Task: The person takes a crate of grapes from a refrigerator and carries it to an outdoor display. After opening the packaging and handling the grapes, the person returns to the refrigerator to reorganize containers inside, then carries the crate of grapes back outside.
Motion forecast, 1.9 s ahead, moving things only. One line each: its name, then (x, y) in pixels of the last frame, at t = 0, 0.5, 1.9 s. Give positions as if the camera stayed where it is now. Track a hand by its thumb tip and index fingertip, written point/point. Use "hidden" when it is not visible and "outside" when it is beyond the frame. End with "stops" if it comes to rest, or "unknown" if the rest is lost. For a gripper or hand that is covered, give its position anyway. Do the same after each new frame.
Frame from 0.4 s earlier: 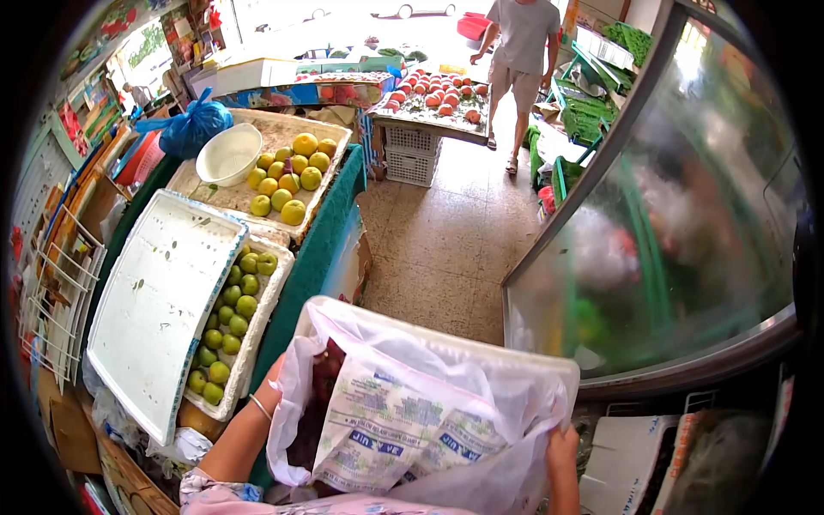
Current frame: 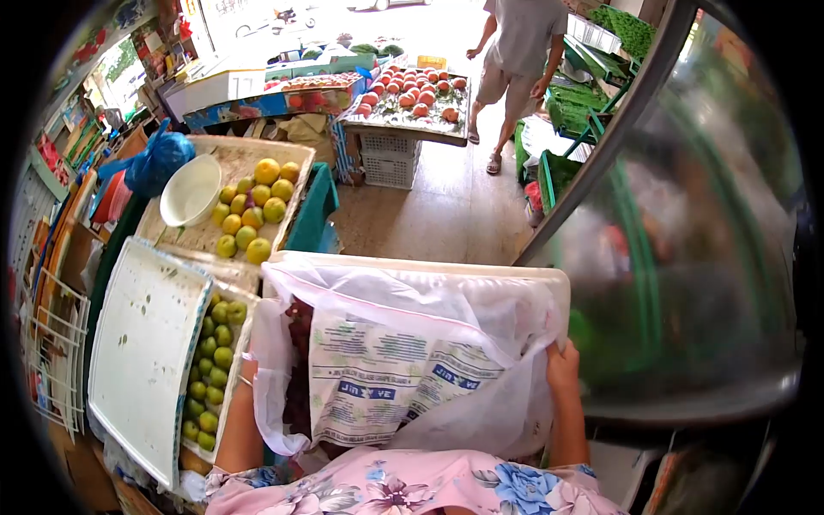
white foam crate of grapes with plastic liner: (409, 360) (436, 180) (438, 57)
left hand: (292, 309)/(294, 315) (335, 129)/(346, 140) (390, 40)/(387, 48)
right hand: (549, 334)/(552, 331) (534, 174)/(534, 179) (479, 54)/(480, 58)

